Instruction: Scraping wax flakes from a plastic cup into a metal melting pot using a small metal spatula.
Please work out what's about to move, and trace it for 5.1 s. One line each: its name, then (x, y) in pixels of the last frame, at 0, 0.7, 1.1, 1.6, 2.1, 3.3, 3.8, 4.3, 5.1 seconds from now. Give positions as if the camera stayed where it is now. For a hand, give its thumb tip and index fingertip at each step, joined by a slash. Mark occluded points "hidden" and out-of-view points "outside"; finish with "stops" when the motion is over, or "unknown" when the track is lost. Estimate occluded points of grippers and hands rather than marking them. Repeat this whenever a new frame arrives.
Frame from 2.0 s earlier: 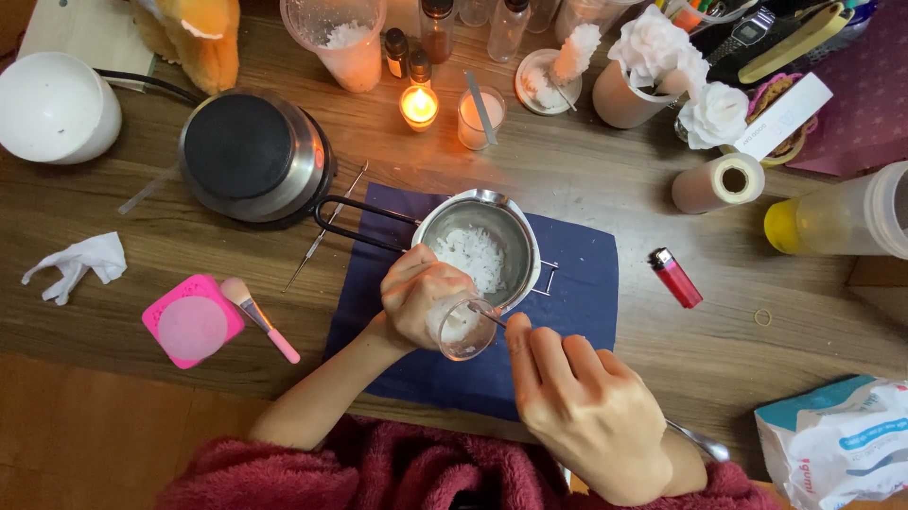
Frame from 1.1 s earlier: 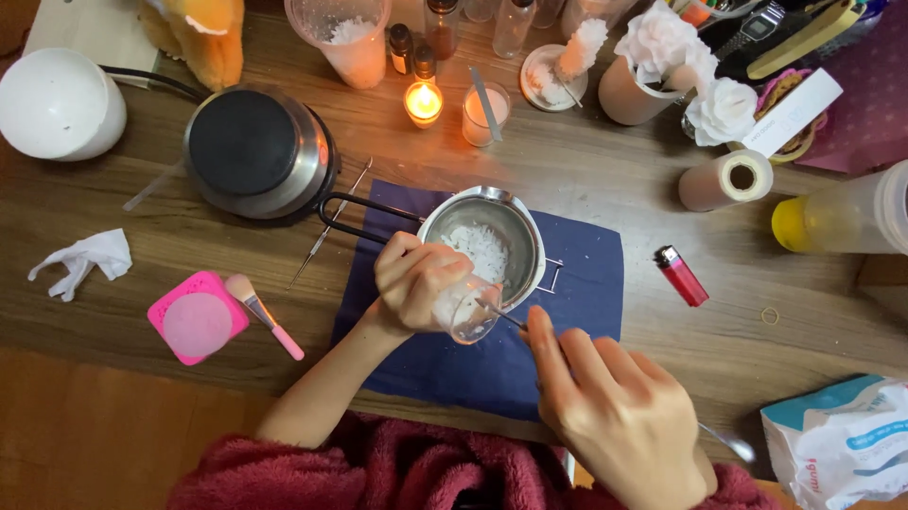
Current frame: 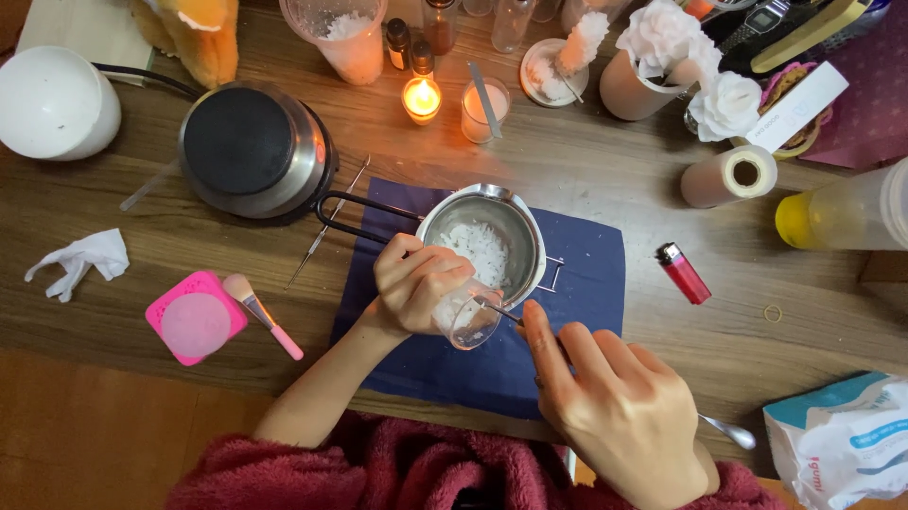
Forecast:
small clear plastic cup of wax: (465, 315) (468, 318) (478, 318) (479, 321) (477, 322) (463, 322) (467, 324) (480, 314) (484, 278)
long thin metal spatula: (610, 371) (608, 377) (608, 384) (609, 383) (603, 367) (609, 383) (596, 366) (577, 384) (618, 325)
left hand: (504, 299)/(466, 273) (505, 296)/(468, 278) (510, 301)/(475, 283) (511, 309)/(479, 286) (501, 315)/(486, 285) (490, 313)/(467, 285) (497, 320)/(473, 287) (508, 283)/(477, 278) (504, 325)/(480, 237)
right hand: (547, 326)/(528, 314) (536, 325)/(535, 322) (550, 332)/(545, 329) (556, 332)/(545, 333) (548, 331)/(529, 305) (550, 338)/(521, 309) (525, 312)/(520, 311) (518, 318)/(524, 300) (581, 300)/(534, 268)

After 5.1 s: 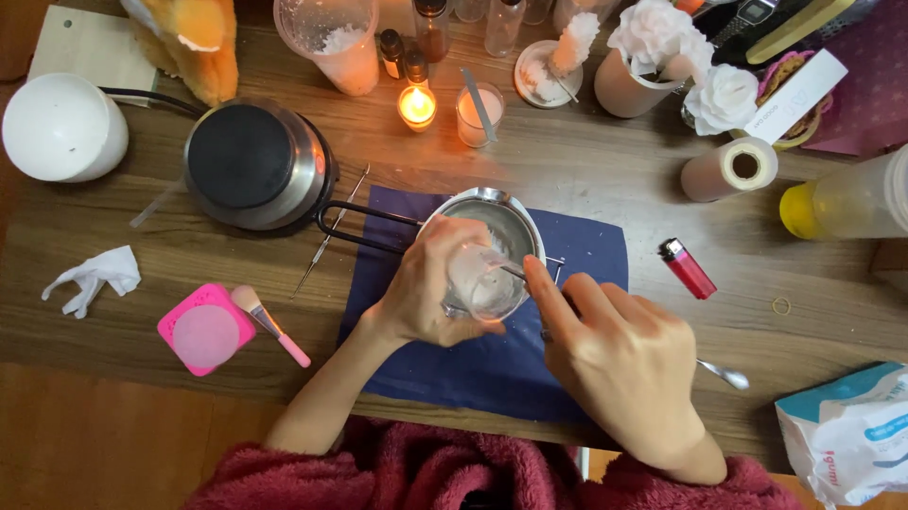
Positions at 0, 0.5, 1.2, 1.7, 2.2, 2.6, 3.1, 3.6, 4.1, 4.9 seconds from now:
small clear plastic cup of wax: (482, 280) (460, 289) (462, 309) (462, 309) (463, 312) (463, 311) (464, 318) (458, 316) (442, 344) (448, 290)
long thin metal spatula: (617, 323) (629, 331) (617, 334) (610, 334) (608, 352) (605, 351) (608, 344) (604, 358) (590, 379) (648, 350)
left hand: (504, 326)/(477, 239) (489, 354)/(456, 255) (505, 348)/(456, 271) (490, 357)/(461, 266) (488, 364)/(463, 271) (485, 363)/(469, 270) (480, 370)/(476, 286) (457, 368)/(476, 304) (427, 375)/(467, 355) (424, 310)/(456, 264)
right hand: (580, 298)/(531, 268) (533, 305)/(542, 289) (514, 310)/(539, 303) (508, 309)/(531, 299) (519, 309)/(529, 313) (517, 300)/(533, 328) (515, 299)/(543, 340) (506, 311)/(533, 344) (489, 343)/(516, 370) (530, 320)/(556, 324)

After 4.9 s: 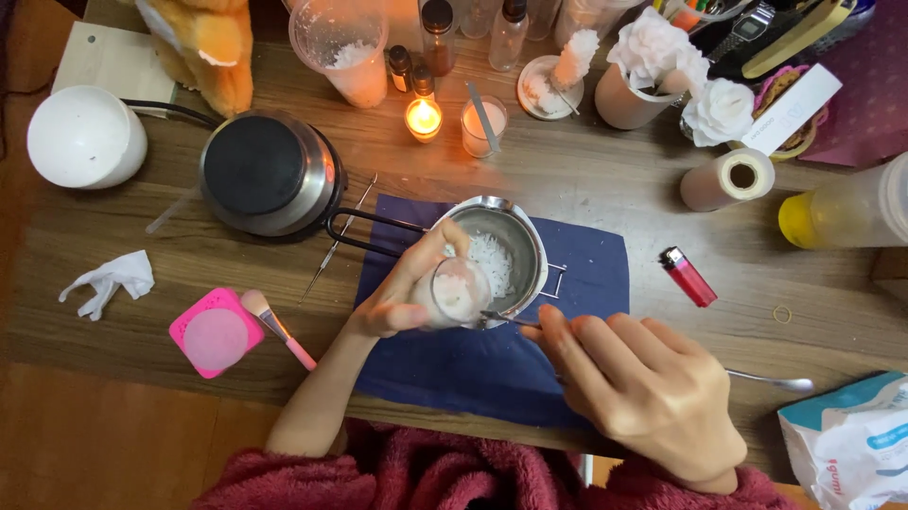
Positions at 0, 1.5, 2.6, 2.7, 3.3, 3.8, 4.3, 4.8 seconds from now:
long thin metal spatula: (645, 351) (604, 377) (590, 353) (590, 355) (588, 341) (603, 344) (582, 351) (592, 357)
left hand: (428, 312)/(459, 268) (454, 290)/(473, 269) (404, 251)/(452, 266) (410, 257)/(456, 277) (415, 257)/(457, 285) (403, 263)/(441, 247) (431, 330)/(464, 257) (493, 349)/(477, 267)
right hand: (531, 322)/(556, 326) (538, 322)/(534, 313) (526, 308)/(519, 300) (522, 308)/(519, 307) (518, 303)/(520, 322) (524, 304)/(526, 290) (514, 309)/(519, 297) (519, 310)/(527, 313)

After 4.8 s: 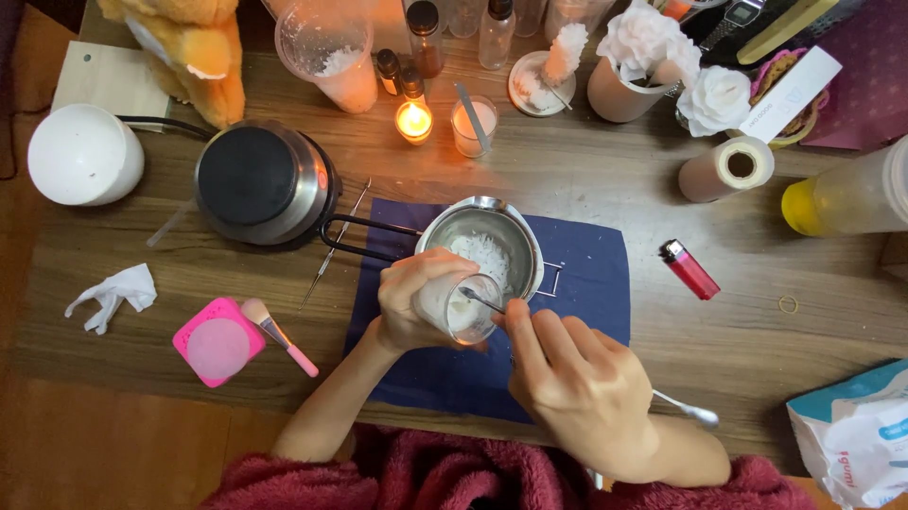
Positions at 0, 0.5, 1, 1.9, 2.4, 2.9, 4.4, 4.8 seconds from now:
small clear plastic cup of wax: (460, 306) (461, 311) (467, 306) (467, 300) (438, 297) (453, 337) (486, 333) (492, 336)
long thin metal spatula: (587, 356) (583, 354) (580, 356) (628, 349) (628, 314) (608, 315) (618, 381) (616, 385)
left hand: (488, 351)/(470, 269) (492, 346)/(472, 274) (502, 329)/(474, 267) (499, 336)/(474, 264) (466, 339)/(448, 257) (472, 388)/(467, 291) (509, 358)/(498, 293) (515, 362)/(505, 302)
right hand: (512, 311)/(520, 313) (503, 314)/(522, 328) (523, 313)/(523, 349) (533, 313)/(555, 327) (578, 307)/(520, 262) (559, 317)/(510, 255) (560, 352)/(534, 329) (556, 351)/(534, 335)

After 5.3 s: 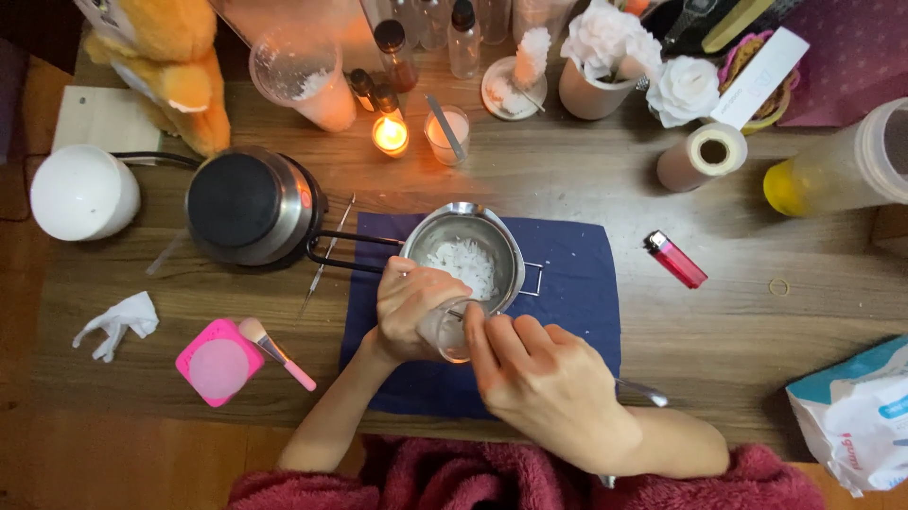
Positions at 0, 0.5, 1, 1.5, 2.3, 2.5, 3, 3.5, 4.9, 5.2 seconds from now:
small clear plastic cup of wax: (450, 329) (454, 299) (442, 325) (463, 328) (465, 332) (462, 336) (447, 333) (440, 338) (457, 339) (457, 334)
long thin metal spatula: (558, 356) (582, 353) (569, 355) (581, 363) (578, 368) (574, 361) (561, 352) (557, 344) (599, 289) (603, 288)
left hand: (470, 326)/(468, 296) (487, 325)/(460, 271) (471, 362)/(453, 287) (489, 352)/(478, 291) (494, 353)/(483, 299) (486, 347)/(482, 300) (475, 345)/(464, 297) (467, 337)/(458, 300) (488, 385)/(464, 301) (489, 378)/(465, 297)
right hand: (499, 333)/(479, 311) (526, 331)/(496, 303) (521, 338)/(488, 318) (519, 340)/(505, 325) (523, 337)/(516, 348) (529, 334)/(516, 361) (485, 328)/(479, 314) (439, 356)/(477, 313) (515, 276)/(557, 302) (505, 278)/(557, 300)

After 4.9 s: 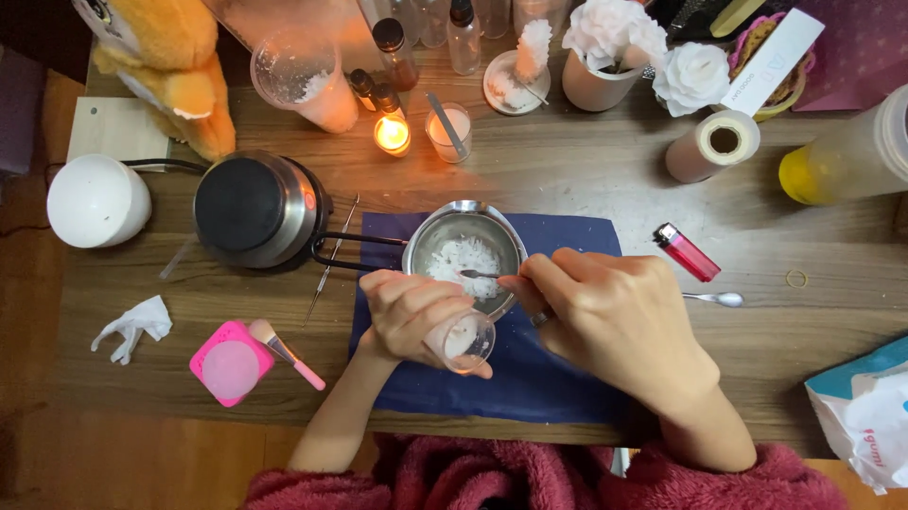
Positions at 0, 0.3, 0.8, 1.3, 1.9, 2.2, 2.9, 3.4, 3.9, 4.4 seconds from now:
small clear plastic cup of wax: (460, 339) (460, 334) (455, 330) (448, 329) (431, 334) (424, 328) (422, 316) (426, 322) (413, 329) (403, 322)
long thin metal spatula: (602, 286) (605, 285) (613, 277) (593, 343) (570, 357) (572, 362) (564, 351) (559, 365) (542, 374) (518, 359)
left hand: (491, 384)/(466, 300) (492, 377)/(467, 296) (490, 371)/(459, 292) (486, 361)/(455, 290) (426, 378)/(434, 298) (392, 314)/(415, 293) (395, 274)/(433, 288) (399, 277)/(438, 296) (384, 284)/(428, 303) (368, 280)/(409, 296)
right hand: (516, 275)/(559, 300) (506, 277)/(559, 298) (491, 277)/(569, 291) (541, 335)/(501, 310) (513, 341)/(491, 316) (504, 342)/(490, 318) (509, 335)/(481, 306) (495, 334)/(481, 315) (478, 330)/(470, 321) (460, 326)/(449, 306)

